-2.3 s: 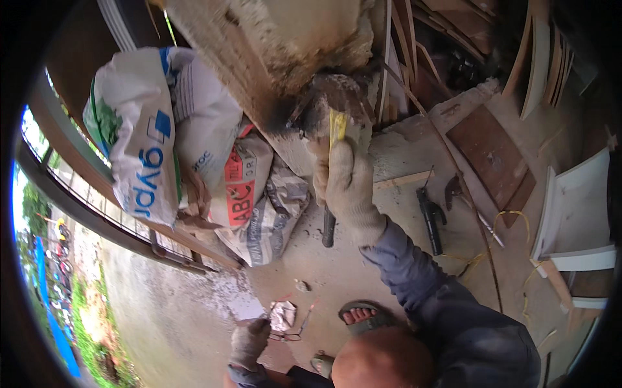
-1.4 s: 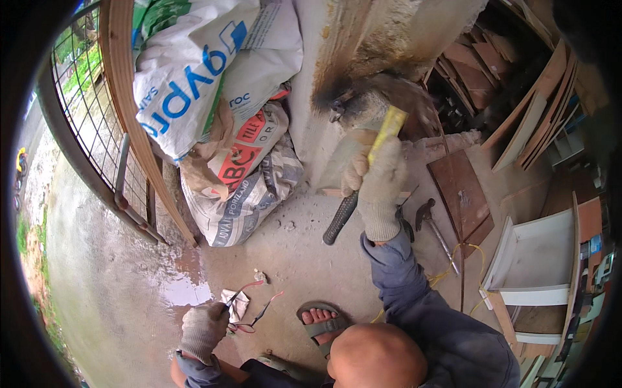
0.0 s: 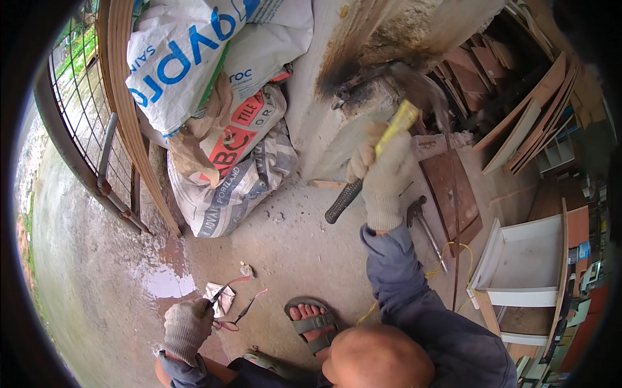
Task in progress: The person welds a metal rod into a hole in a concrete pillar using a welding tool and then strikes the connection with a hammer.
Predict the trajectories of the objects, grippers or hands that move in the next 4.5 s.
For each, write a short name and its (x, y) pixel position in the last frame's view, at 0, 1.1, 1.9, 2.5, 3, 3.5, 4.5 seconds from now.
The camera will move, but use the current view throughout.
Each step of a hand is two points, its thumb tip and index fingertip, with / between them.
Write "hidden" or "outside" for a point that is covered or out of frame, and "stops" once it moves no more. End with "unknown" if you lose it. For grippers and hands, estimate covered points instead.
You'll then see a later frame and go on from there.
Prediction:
claw hammer with yellow and black handle: (389, 139) (392, 161) (354, 209) (338, 249) (340, 263) stops
red and black framed glasses: (224, 319) (221, 321) (218, 323) (227, 291) (276, 280) (336, 280) (470, 368)
left hand: (211, 312)/(206, 309) (210, 308)/(206, 307) (206, 309)/(201, 310) (216, 303)/(213, 299) (243, 272)/(243, 262) (302, 263)/(301, 255) outside/(462, 366)
right hand: (396, 125)/(359, 133) (375, 158)/(358, 158) (342, 207)/(346, 204) (336, 253)/(339, 237) (320, 278)/(315, 255) (375, 267)/(376, 255) (483, 363)/(502, 335)

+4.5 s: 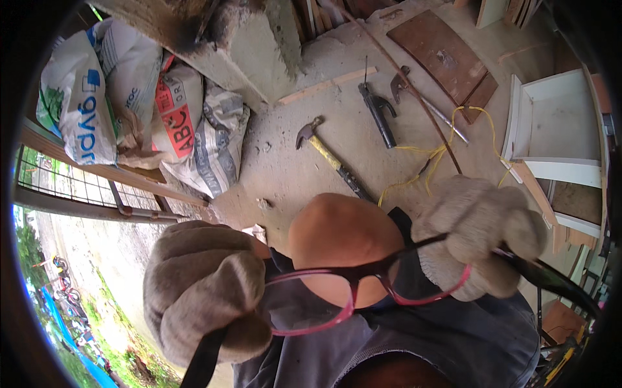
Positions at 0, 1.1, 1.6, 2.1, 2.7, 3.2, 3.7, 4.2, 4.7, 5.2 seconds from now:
black welding electrode holder with rod and yellow cable: (377, 113) (377, 111) (371, 114) (297, 163) (323, 95) (294, 95) (303, 93) (308, 139) (310, 146) (341, 115)
left hand: (291, 313)/(256, 264) (250, 201)/(241, 187) (274, 211)/(271, 207) (276, 216)/(273, 213) (295, 228)/(287, 223) (286, 229)/(279, 225) (281, 219)/(283, 217) (277, 232)/(274, 229) (275, 249)/(273, 248) (287, 224)/(280, 222)
right hand: (448, 268)/(455, 226) (370, 138)/(383, 113) (377, 136)/(383, 120) (324, 169)/(303, 132) (316, 116)/(327, 96) (319, 109)/(312, 80) (325, 107)/(318, 77) (312, 154)/(314, 131) (313, 158)/(314, 145) (318, 140)/(316, 124)

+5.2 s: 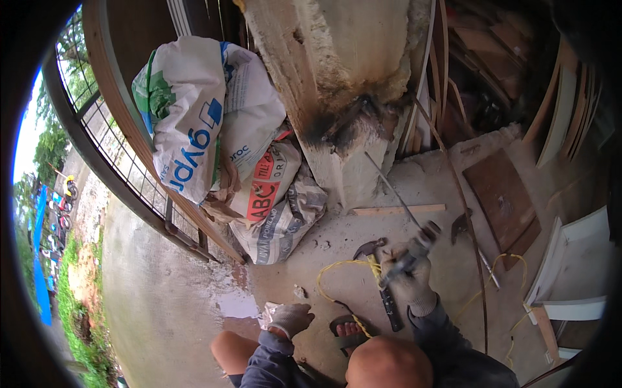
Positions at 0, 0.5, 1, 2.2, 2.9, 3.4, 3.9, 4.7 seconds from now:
black welding electrode holder with rod and yellow cable: (410, 254) (363, 245) (371, 234) (362, 225) (393, 227) (368, 231) (365, 227) (360, 223)
left hand: (312, 317)/(306, 312) (251, 313)/(248, 310) (216, 322)/(219, 327) (223, 315)/(225, 319) stops
right hand: (382, 267)/(386, 253) (356, 257)/(364, 251) (355, 251)/(364, 245) (346, 246)/(358, 237) (363, 246)/(360, 238) (354, 248)/(364, 241) (353, 244)/(361, 236) (348, 242)/(358, 230)

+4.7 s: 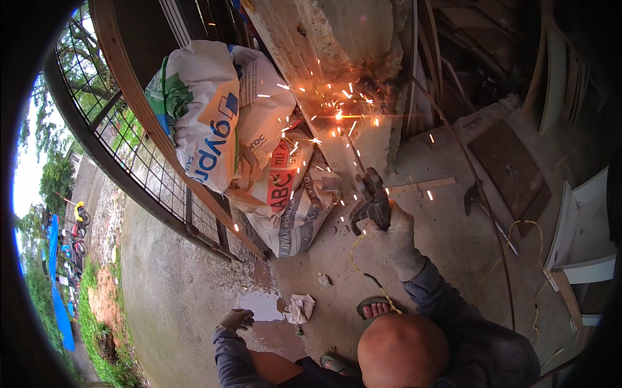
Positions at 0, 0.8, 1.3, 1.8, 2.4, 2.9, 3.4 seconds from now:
black welding electrode holder with rod and yellow cable: (374, 200) (424, 177) (388, 204) (388, 193) (387, 201) (408, 188) (448, 195)
right hand: (366, 220)/(373, 206) (419, 206)/(409, 199) (382, 216)/(386, 208) (381, 208)/(386, 199) (380, 210)/(380, 207) (381, 218)/(385, 214) (423, 209)/(413, 201)

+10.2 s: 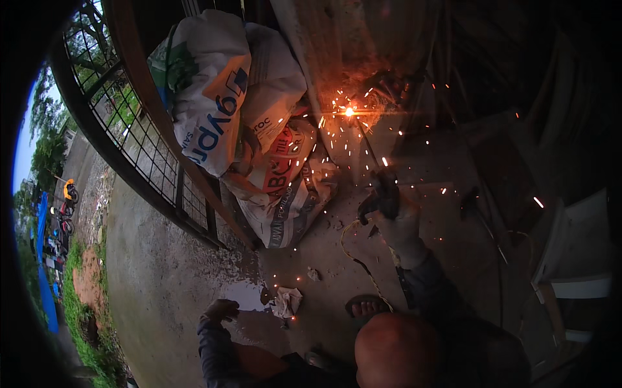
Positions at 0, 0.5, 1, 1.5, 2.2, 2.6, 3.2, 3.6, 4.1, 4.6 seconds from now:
black welding electrode holder with rod and yellow cable: (385, 195) (386, 189) (383, 189) (405, 189) (400, 195) (383, 195) (383, 197) (395, 191) (385, 188) (382, 189)
right hand: (373, 206)/(371, 184) (370, 204)/(377, 199) (371, 205)/(377, 197) (376, 216)/(375, 202) (384, 206)/(387, 198) (380, 201)/(388, 193) (371, 198)/(374, 191) (377, 205)/(379, 185) (372, 201)/(380, 194) (373, 204)/(380, 197)

